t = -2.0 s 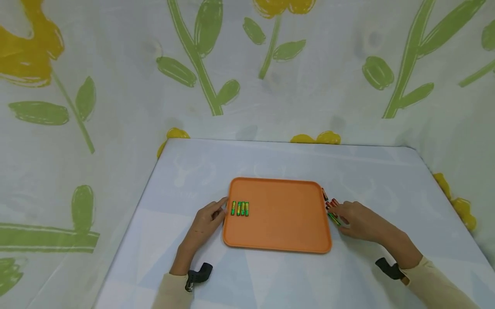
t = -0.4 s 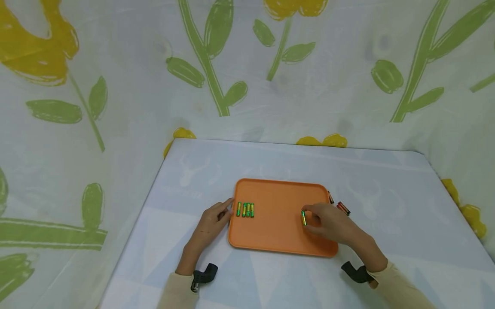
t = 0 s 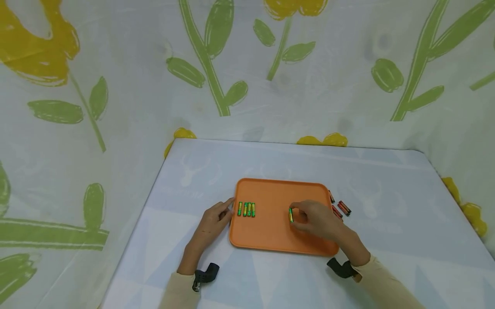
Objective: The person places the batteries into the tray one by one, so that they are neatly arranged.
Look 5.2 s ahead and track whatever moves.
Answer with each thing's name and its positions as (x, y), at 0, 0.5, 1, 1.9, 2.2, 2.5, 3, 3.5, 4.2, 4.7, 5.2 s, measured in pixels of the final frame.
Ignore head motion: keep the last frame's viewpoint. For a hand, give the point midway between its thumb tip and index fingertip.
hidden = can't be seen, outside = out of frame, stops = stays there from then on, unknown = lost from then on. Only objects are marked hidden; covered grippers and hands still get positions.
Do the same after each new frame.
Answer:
green battery: (291, 215) (279, 214) (270, 212) (263, 209) (260, 209) stops
right hand: (290, 219) (277, 219) (269, 217) (260, 213) (257, 214) (256, 214) (256, 213) (275, 212) (323, 217) (341, 220) (339, 217)

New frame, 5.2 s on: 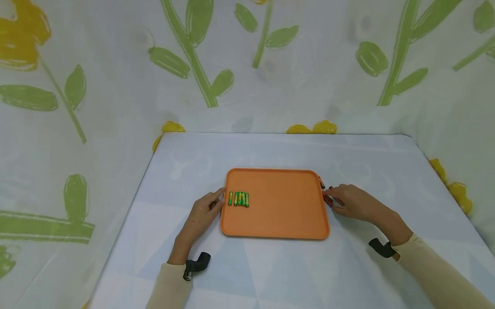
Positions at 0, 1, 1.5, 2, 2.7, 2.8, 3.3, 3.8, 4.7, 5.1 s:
red and black battery: (328, 202) (328, 204) (330, 205) (320, 203) (304, 203) (301, 203) (293, 201) (289, 200) (275, 201) (271, 201)
right hand: (328, 203) (327, 206) (328, 209) (319, 206) (302, 207) (301, 207) (291, 205) (288, 205) (274, 205) (269, 205)

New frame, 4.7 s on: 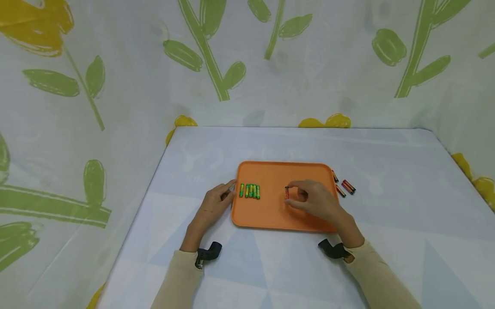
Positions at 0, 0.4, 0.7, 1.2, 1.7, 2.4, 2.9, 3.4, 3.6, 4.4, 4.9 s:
red and black battery: (287, 193) (283, 193) (280, 194) (276, 195) (271, 195) (266, 192) stops
right hand: (286, 198) (281, 198) (278, 198) (274, 199) (268, 198) (263, 195) (260, 195) (260, 195) (264, 195) (274, 195) (281, 193)

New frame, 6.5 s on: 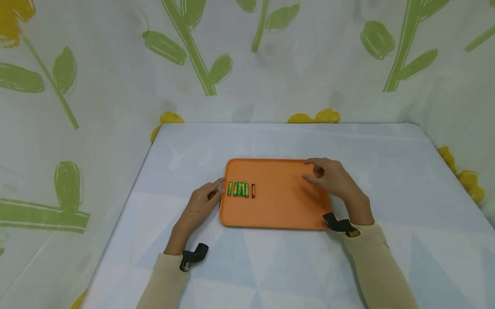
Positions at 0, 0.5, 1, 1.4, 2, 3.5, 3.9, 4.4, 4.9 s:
red and black battery: hidden hidden (324, 172) (324, 172) (324, 172) (324, 166) (315, 167) (301, 170) (291, 172)
right hand: (303, 172) (314, 168) (325, 168) (329, 170) (325, 172) (323, 169) (314, 171) (300, 174) (291, 176)

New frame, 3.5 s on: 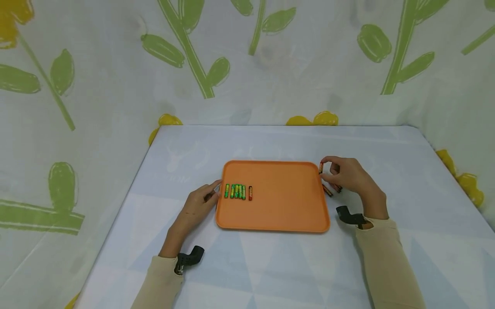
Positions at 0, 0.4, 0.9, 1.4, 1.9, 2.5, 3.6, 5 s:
red and black battery: (321, 168) (313, 170) (298, 172) (288, 174) (280, 176) (271, 180) (255, 192) (254, 193)
right hand: (321, 171) (312, 173) (297, 176) (287, 178) (278, 180) (270, 183) (253, 196) (253, 194)

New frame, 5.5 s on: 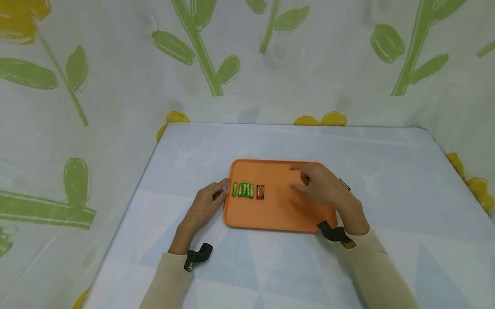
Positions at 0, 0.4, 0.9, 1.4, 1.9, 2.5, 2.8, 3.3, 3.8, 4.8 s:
red and black battery: (336, 192) (336, 192) (336, 192) (336, 190) (335, 189) (337, 187) (334, 184) (318, 184) (307, 186) (289, 188)
right hand: (289, 180) (317, 177) (332, 185) (333, 191) (333, 192) (333, 190) (333, 187) (317, 187) (306, 189) (287, 191)

